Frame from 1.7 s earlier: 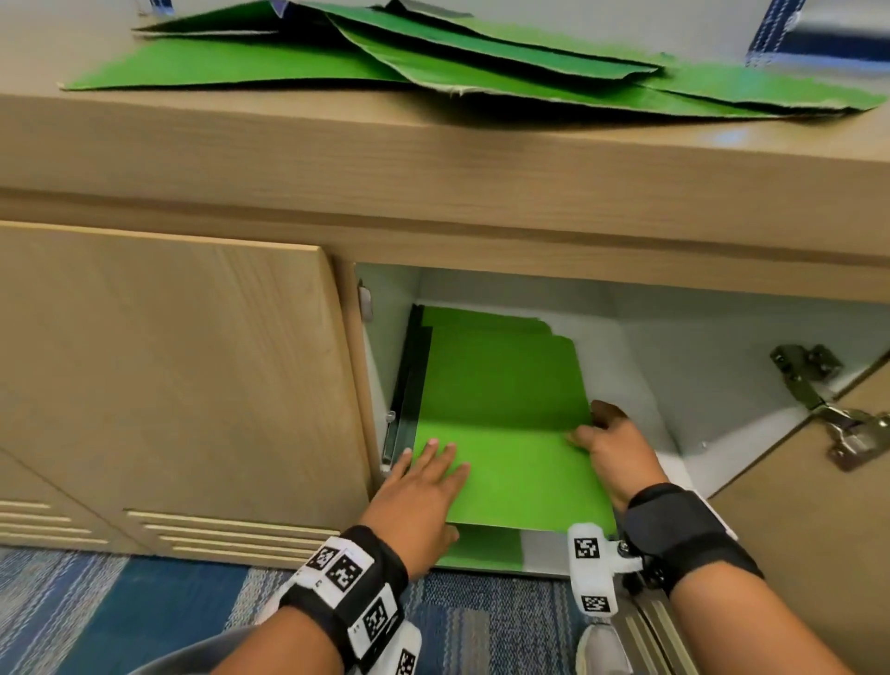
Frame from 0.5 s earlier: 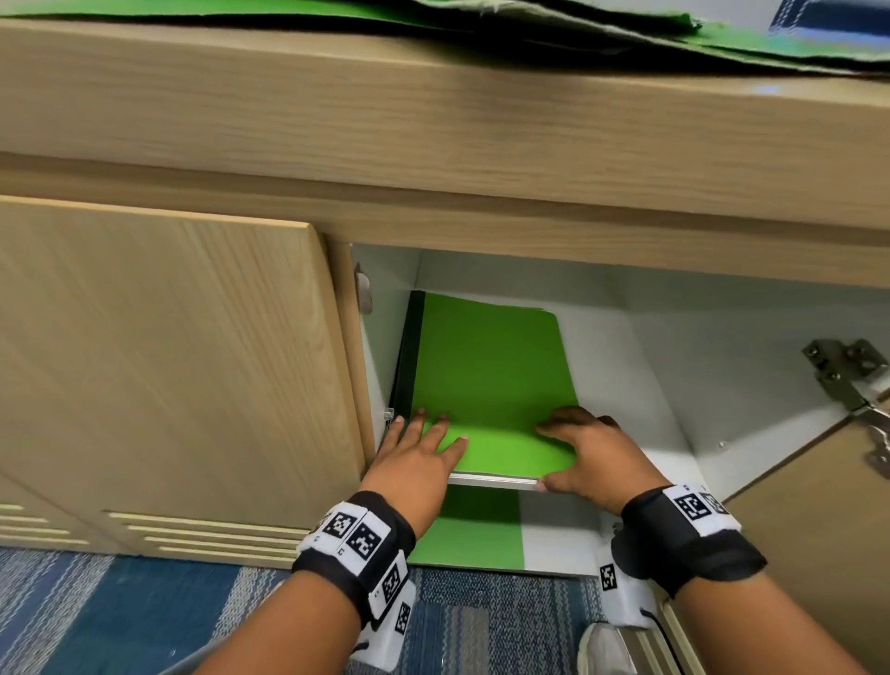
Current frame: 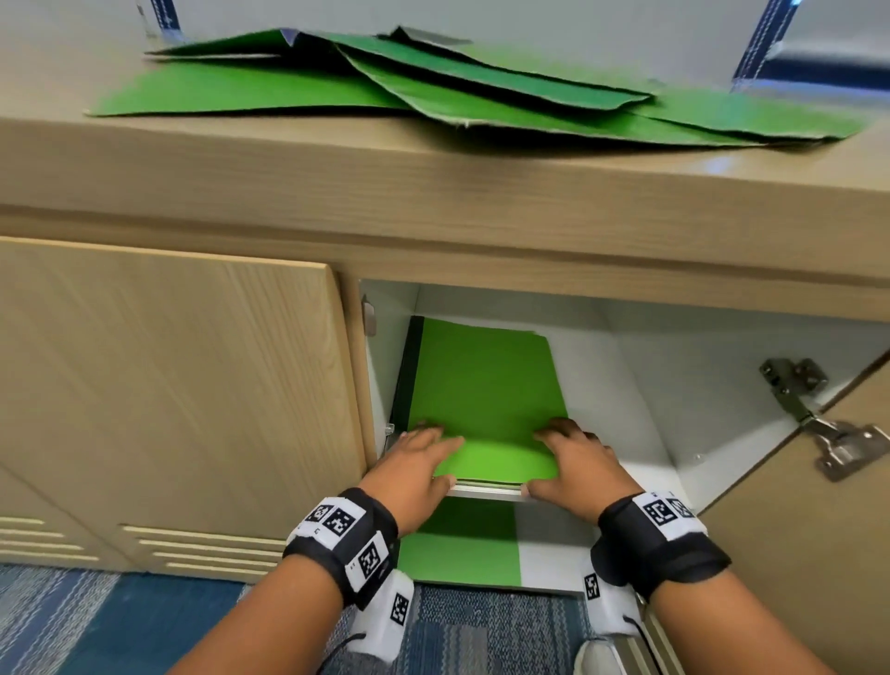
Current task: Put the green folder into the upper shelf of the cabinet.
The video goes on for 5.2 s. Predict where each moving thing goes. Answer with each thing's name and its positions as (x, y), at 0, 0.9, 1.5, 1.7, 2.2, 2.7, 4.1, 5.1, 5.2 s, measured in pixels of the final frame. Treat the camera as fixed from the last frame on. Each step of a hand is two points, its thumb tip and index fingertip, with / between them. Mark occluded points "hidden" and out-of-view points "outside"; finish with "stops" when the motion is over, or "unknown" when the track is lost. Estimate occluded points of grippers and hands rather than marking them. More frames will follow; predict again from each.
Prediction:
plain green folder with dark spine: (480, 399) (509, 370) (509, 370) (509, 370) (509, 370) (509, 370) (509, 370) hidden hidden
plain green folder with dark spine: (508, 58) (508, 58) (508, 58) (508, 58) (481, 55) (535, 69) outside (493, 439) (502, 453)
left hand: (453, 472)/(465, 429) outside (614, 129)/(552, 113) (607, 126)/(524, 133) (587, 150)/(517, 111) (596, 185)/(534, 143) unknown
right hand: (520, 488)/(531, 431) (681, 184)/(675, 172) (756, 27)/(747, 55) outside/(724, 24) (595, 99)/(645, 112) (638, 144)/(707, 129) unknown

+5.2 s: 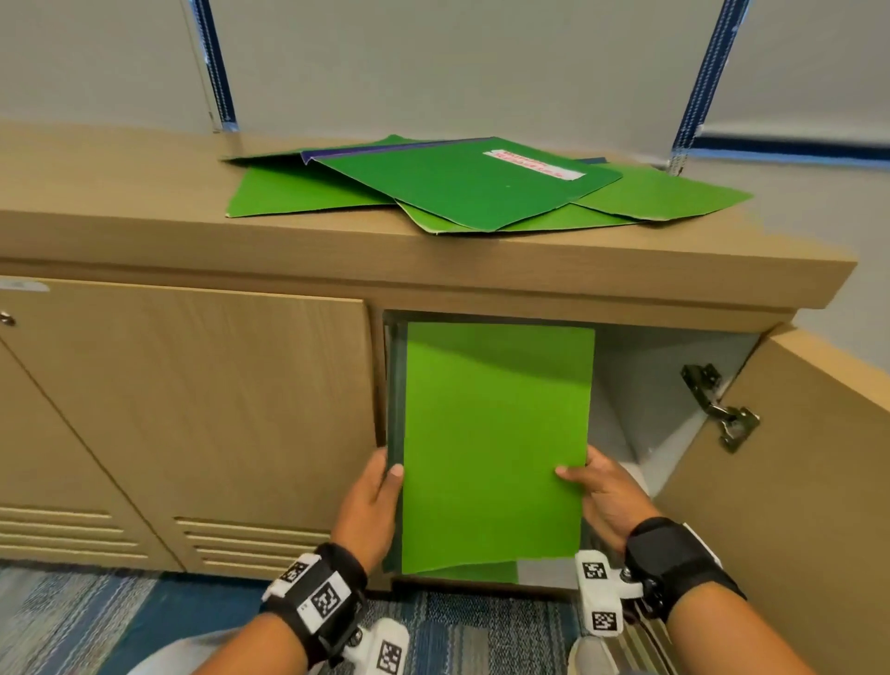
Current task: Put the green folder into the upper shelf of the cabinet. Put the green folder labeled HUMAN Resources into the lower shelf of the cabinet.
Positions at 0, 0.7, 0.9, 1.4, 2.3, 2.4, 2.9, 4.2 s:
plain green folder with dark spine: (489, 445) (489, 418) (485, 416) (476, 403) stops
green folder labeled HUMAN Resources: (462, 181) (462, 181) (462, 181) (462, 181) (462, 181) (462, 181) (462, 181) (514, 144)
left hand: (401, 463)/(401, 442) (449, 492)/(458, 443) (441, 481)/(456, 439) (431, 475)/(466, 441) (455, 451)/(462, 407) (458, 432)/(463, 388) (489, 254)/(500, 223) (421, 72)/(390, 38)
right hand: (557, 474)/(548, 443) (556, 451)/(544, 420) (541, 448)/(541, 420) (521, 439)/(536, 407) (531, 418)/(540, 392) (532, 402)/(536, 383) (544, 291)/(537, 275) (624, 142)/(621, 75)

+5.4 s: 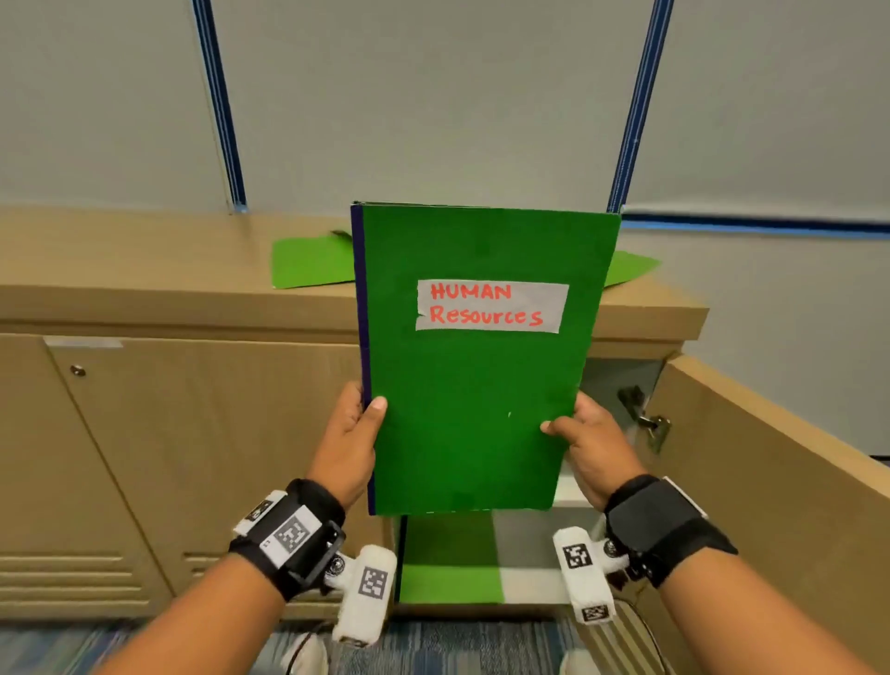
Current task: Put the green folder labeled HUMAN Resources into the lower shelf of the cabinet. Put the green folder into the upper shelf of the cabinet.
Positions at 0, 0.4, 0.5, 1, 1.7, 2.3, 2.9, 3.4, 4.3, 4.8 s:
green folder labeled HUMAN Resources: (480, 359) (466, 497) (465, 525) (465, 600) (455, 610) (446, 577) (438, 547) (450, 551) stops
left hand: (381, 396)/(392, 376) (396, 526)/(400, 521) (396, 550)/(401, 546) (400, 627)/(402, 624) (402, 635)/(407, 637) (396, 633)/(393, 636) (389, 630)/(381, 656) (404, 573)/(407, 576) (451, 324)/(456, 319) (463, 295)/(464, 277)
right hand: (550, 428)/(535, 386) (529, 551)/(516, 518) (525, 578)/(513, 548) (514, 646)/(508, 626) (473, 664)/(490, 606) outside/(443, 614) (458, 597)/(441, 560) (438, 576)/(433, 553) (478, 347)/(471, 334) (572, 292)/(572, 259)

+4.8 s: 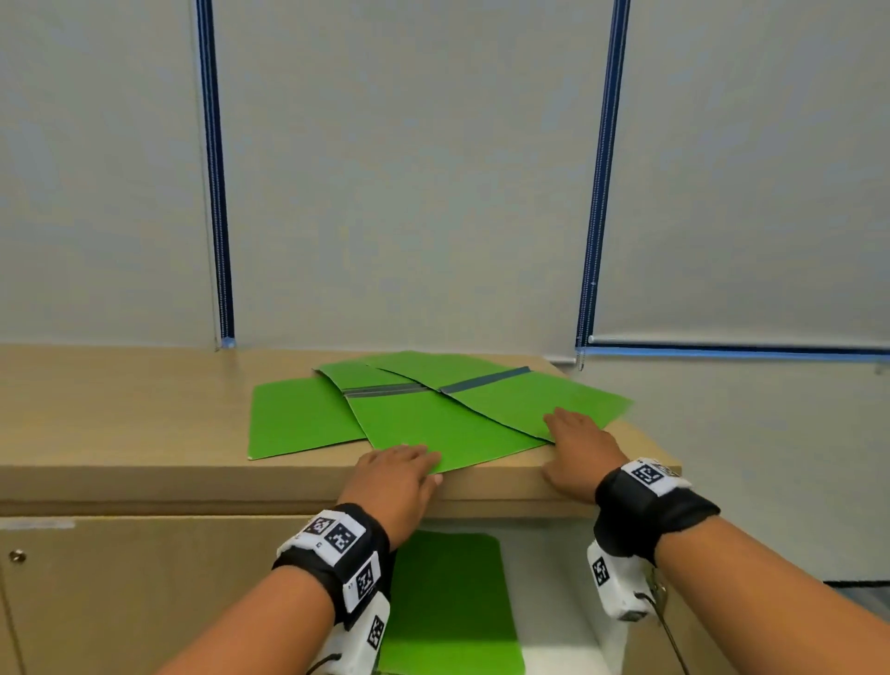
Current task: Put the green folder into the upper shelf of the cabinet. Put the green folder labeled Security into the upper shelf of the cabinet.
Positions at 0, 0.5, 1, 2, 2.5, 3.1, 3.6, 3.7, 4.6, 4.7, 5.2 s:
plain green folder with dark spine: (508, 391) (527, 409) (518, 387) (492, 276) (466, 444) (464, 640) (464, 641) (460, 629) (442, 595) (442, 595) (450, 605)
left hand: (440, 473)/(441, 448) (431, 443)/(418, 411) (392, 404)/(432, 339) (355, 366)/(349, 320) (351, 529)/(358, 516) outside outside/(404, 664) outside/(413, 668) outside/(395, 617) outside/(395, 618) (415, 634)/(410, 594)
right hand: (546, 461)/(544, 423) (583, 489)/(537, 444) (604, 481)/(564, 412) (565, 380)/(571, 343) (546, 527)/(535, 478) outside/(523, 659) outside/(524, 640) (518, 658)/(518, 630) outside/(493, 621) outside/(493, 619) (490, 587)/(501, 568)

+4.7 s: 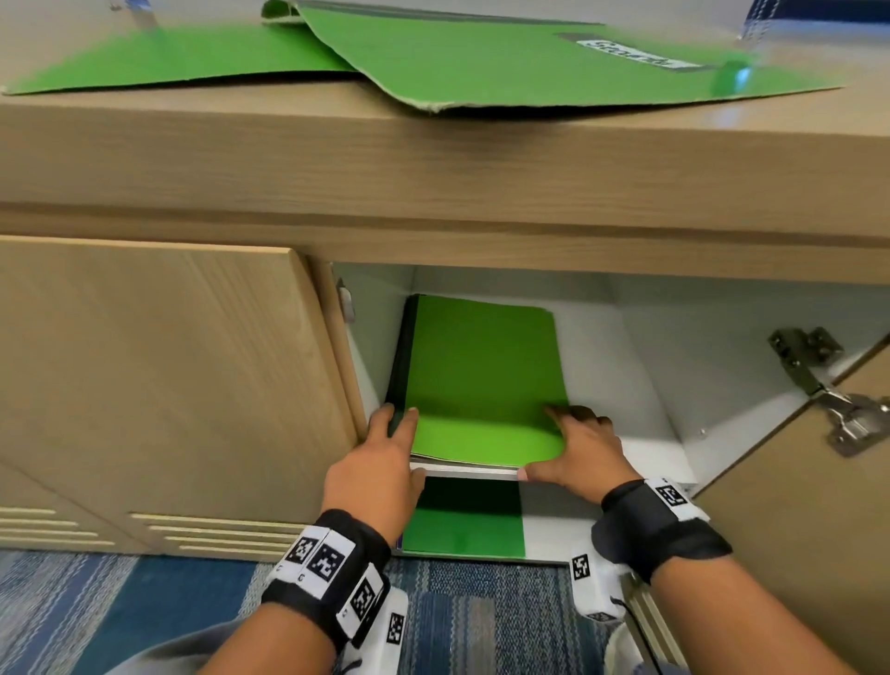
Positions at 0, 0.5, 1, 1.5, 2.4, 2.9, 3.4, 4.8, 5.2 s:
plain green folder with dark spine: (480, 380) (495, 406) (495, 406) (495, 406) (495, 406) (495, 406) hidden hidden hidden
green folder labeled Security: (535, 60) (535, 60) (535, 60) (583, 47) hidden outside (521, 363) (480, 384) (477, 380)
left hand: (423, 463)/(414, 401) (438, 432)/(432, 381) (449, 136)/(443, 127) (598, 175)/(584, 140) unknown
right hand: (514, 472)/(543, 404) (558, 380)/(577, 354) (660, 154)/(667, 149) (674, 21)/(630, 102) unknown

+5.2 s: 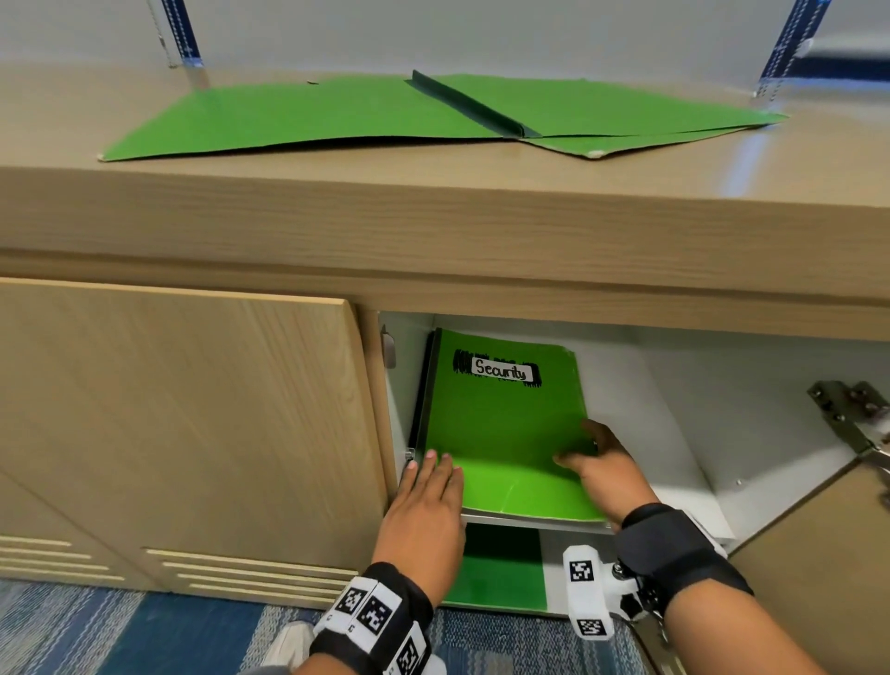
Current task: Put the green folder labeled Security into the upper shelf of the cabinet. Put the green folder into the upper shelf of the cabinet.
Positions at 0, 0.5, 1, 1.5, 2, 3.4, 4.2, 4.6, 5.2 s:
green folder labeled Security: (508, 425) (556, 462) (556, 462) (556, 462) (556, 462) (556, 462) (556, 462) (556, 462) hidden
plain green folder with dark spine: (452, 111) (452, 111) (452, 111) (444, 142) outside (550, 297) (549, 486) (548, 462) (522, 444)
left hand: (460, 549)/(461, 489) (482, 474)/(479, 412) (600, 221)/(605, 140) (475, 229)/(441, 124) unknown
right hand: (555, 459)/(579, 423) (566, 411)/(564, 400) (674, 189)/(662, 176) (763, 189)/(766, 170) (864, 162)/outside (735, 404)/(717, 350) (657, 522)/(636, 487) (619, 485)/(630, 455) (574, 551)/(599, 458)

